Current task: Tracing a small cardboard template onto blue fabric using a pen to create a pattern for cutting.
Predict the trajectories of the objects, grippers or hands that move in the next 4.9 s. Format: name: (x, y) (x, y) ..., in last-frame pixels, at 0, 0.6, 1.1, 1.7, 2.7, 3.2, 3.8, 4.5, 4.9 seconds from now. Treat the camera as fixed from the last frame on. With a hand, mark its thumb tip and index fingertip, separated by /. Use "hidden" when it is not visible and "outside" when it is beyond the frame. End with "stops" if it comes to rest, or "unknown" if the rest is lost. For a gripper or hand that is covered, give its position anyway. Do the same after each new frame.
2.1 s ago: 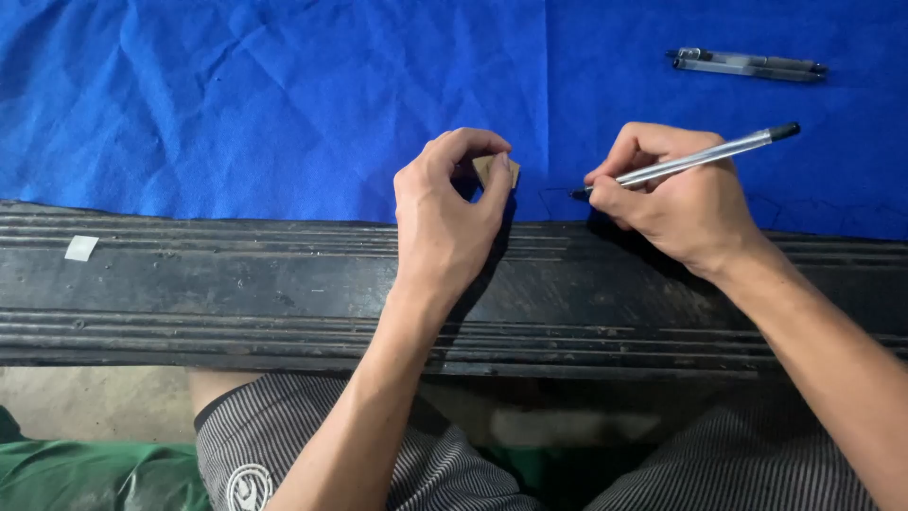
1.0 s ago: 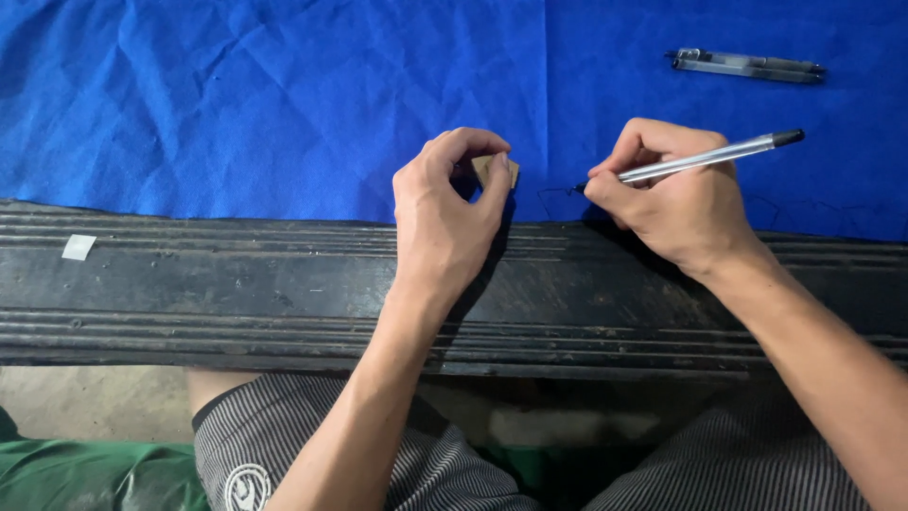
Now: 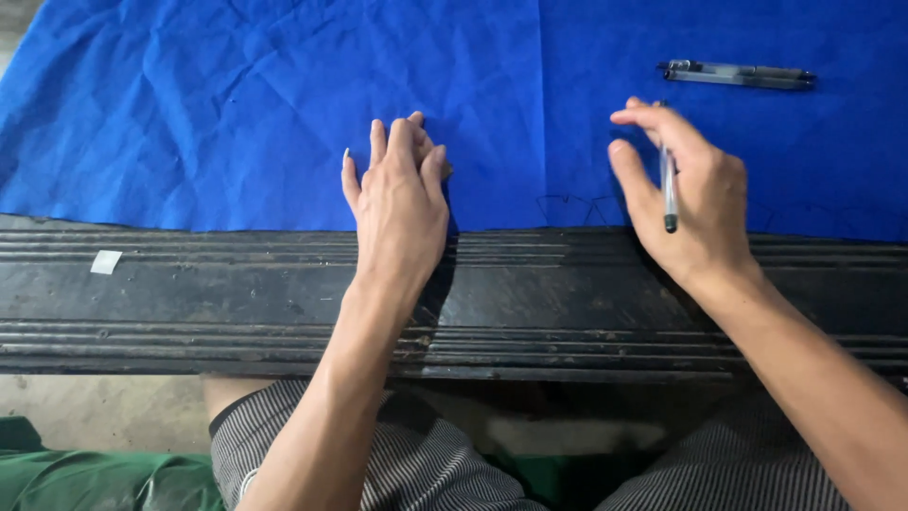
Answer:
small cardboard template: (444, 168) (466, 170) (494, 177) (491, 196) (549, 207) (549, 208) (549, 214) stops
silver pen with black ends: (667, 168) (691, 179) (698, 181) (700, 181) (715, 178) stops
blue fabric sheet: (463, 108) (493, 110) (506, 120) stops
left hand: (431, 153)/(434, 145) (451, 154)/(452, 161) (504, 156)/(502, 170) (504, 178)/(505, 190) (532, 179)/(539, 177) (561, 215)/(558, 198) (561, 221)/(559, 206) stops
right hand: (615, 145)/(614, 118) (638, 168)/(641, 129) (648, 167)/(646, 132) (651, 170)/(644, 134) (666, 145)/(643, 144) (666, 145)/(645, 144) (666, 143)/(646, 142) stops

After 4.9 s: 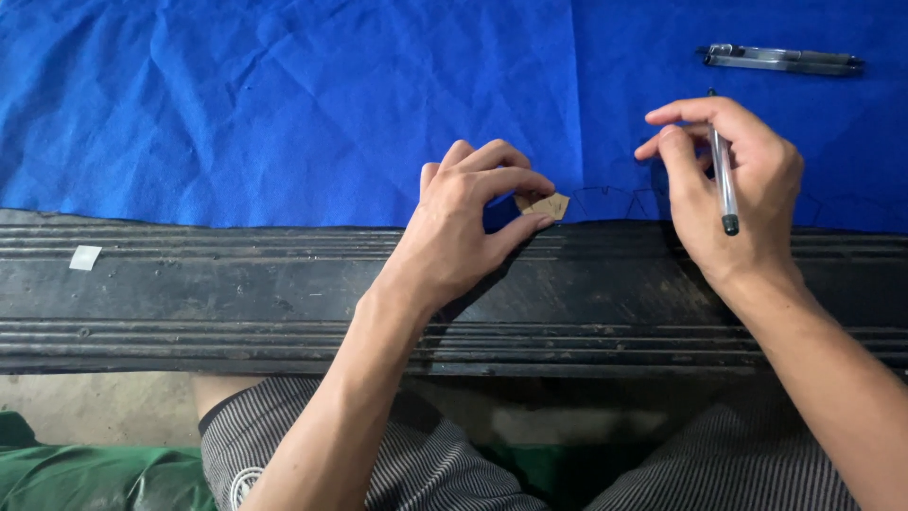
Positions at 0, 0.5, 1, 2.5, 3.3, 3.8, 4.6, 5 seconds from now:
silver pen with black ends: (721, 162) (685, 166) (746, 169) (745, 166) (728, 187) (735, 174) (700, 204) (695, 201)
left hand: (558, 211)/(555, 199) (551, 214)/(550, 199) (559, 212)/(556, 210) (546, 212)/(554, 211) (543, 210)/(545, 210) (548, 212)/(540, 206) (523, 195)/(557, 211) (541, 195)/(556, 206)
right hand: (667, 126)/(647, 123) (603, 171)/(622, 122) (703, 109)/(666, 98) (715, 106)/(684, 122) (635, 157)/(648, 145) (629, 172)/(634, 168) (600, 213)/(607, 210) (599, 208)/(605, 210)

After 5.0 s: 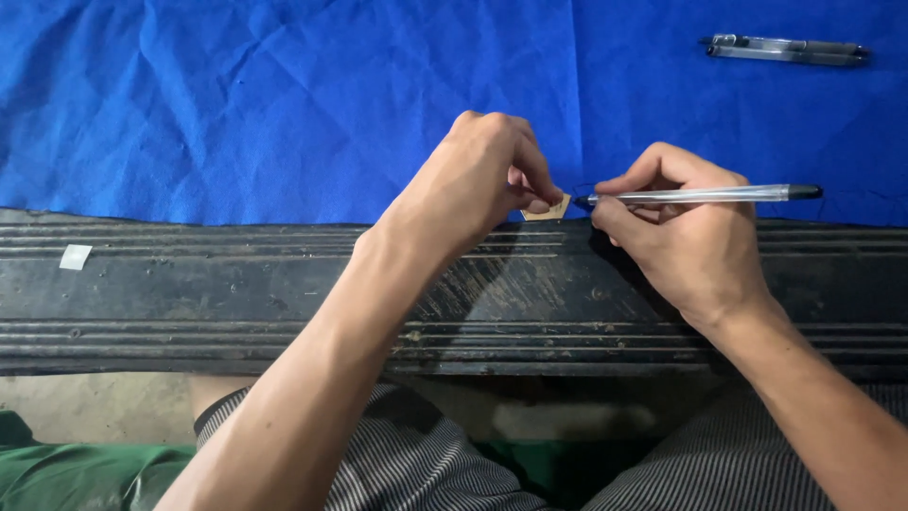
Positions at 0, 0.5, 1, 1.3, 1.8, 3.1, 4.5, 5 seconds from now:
small cardboard template: (546, 209) (545, 209) (545, 209) (545, 211) (544, 211) (548, 209) (560, 199) (561, 197)
silver pen with black ends: (698, 196) (690, 199) (687, 212) (686, 210) (684, 217) (683, 217) (685, 209) (684, 207)
left hand: (539, 191)/(555, 201) (521, 190)/(551, 205) (520, 188)/(551, 200) (512, 189)/(552, 208) (535, 197)/(549, 203) (543, 204)/(553, 209) (554, 192)/(570, 191) (551, 189)/(565, 191)
right hand: (599, 203)/(605, 205) (595, 199)/(600, 204) (592, 203)/(600, 215) (593, 201)/(607, 215) (589, 210)/(602, 219) (582, 206)/(606, 225) (598, 198)/(618, 213) (597, 197)/(616, 212)

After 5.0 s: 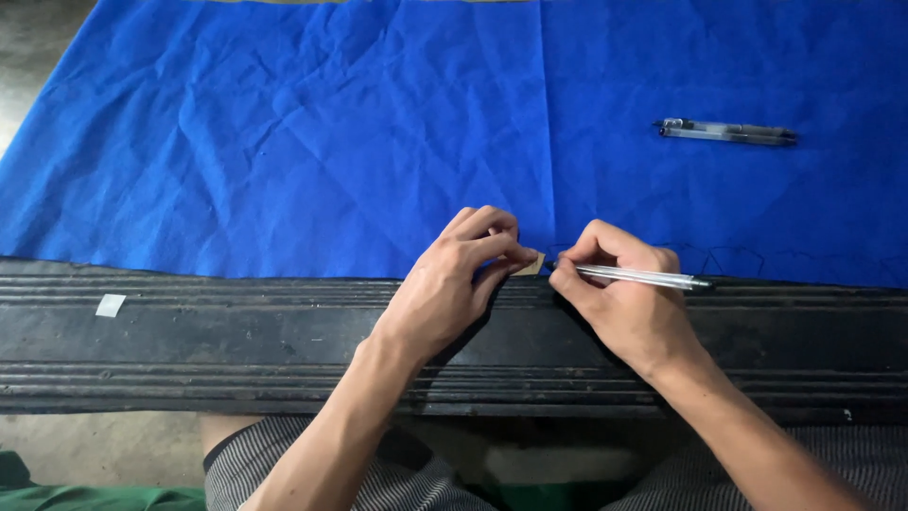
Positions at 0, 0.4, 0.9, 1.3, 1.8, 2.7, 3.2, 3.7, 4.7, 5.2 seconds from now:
silver pen with black ends: (629, 275) (629, 278) (630, 280) (630, 280) (631, 275) (629, 282) (654, 265) (614, 218) stops
left hand: (521, 259)/(533, 260) (520, 260)/(534, 261) (518, 263)/(522, 269) (521, 265)/(524, 270) (519, 265)/(523, 272) (517, 266)/(521, 272) stops
right hand: (560, 265)/(576, 278) (561, 268)/(578, 283) (562, 267)/(574, 272) (561, 267)/(572, 271) (566, 263)/(577, 266) (558, 269)/(574, 277) (568, 252)/(581, 259) (544, 245)/(543, 226) (533, 245)/(543, 235) (534, 245)/(547, 238)

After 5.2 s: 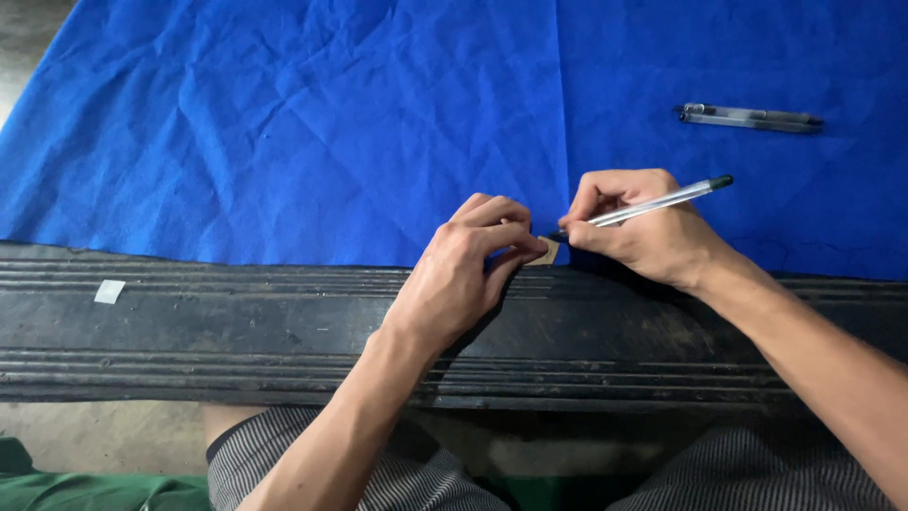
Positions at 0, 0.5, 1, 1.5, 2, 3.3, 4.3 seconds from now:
silver pen with black ends: (640, 209) (653, 204) (648, 204) (651, 203) (651, 200) (658, 200) (612, 222)
left hand: (535, 252)/(536, 258) (533, 251)/(537, 256) (536, 252)/(538, 256) (537, 253)/(537, 258) (536, 253)/(540, 258) (539, 254)/(540, 260) (534, 259)/(512, 250)
right hand: (554, 232)/(568, 225) (565, 233)/(584, 231) (565, 232)/(578, 226) (568, 231)/(581, 227) (571, 229)/(583, 225) (573, 229)/(589, 227) (555, 247)/(556, 224)

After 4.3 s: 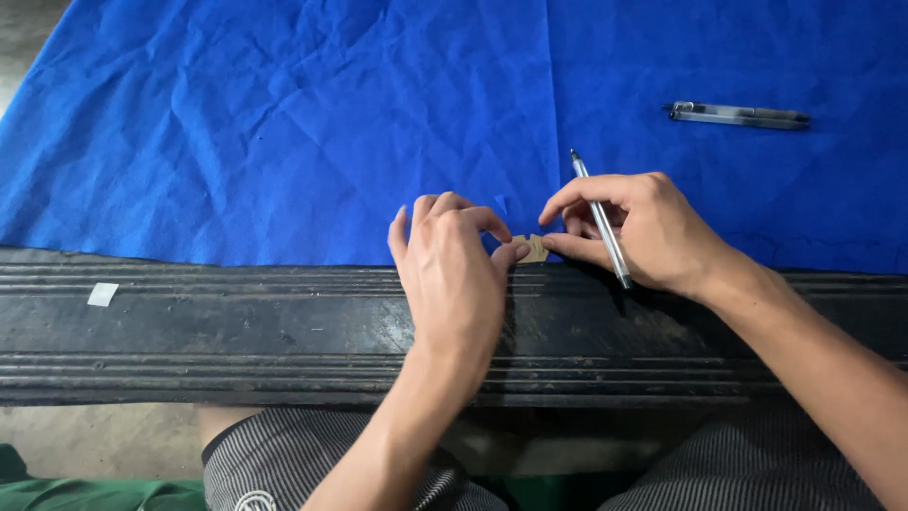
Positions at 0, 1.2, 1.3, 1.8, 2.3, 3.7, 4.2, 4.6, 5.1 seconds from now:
silver pen with black ends: (600, 219) (575, 180) (574, 180) (573, 179) (585, 174) (584, 171) (592, 169) (590, 173) (611, 182)
right hand: (545, 244)/(545, 221) (522, 221)/(515, 226) (519, 219)/(519, 225) (523, 229)/(517, 227) (532, 220)/(529, 222) (533, 217)/(530, 218) (534, 216)/(534, 216) (531, 218)/(533, 218) (553, 218)/(548, 218)

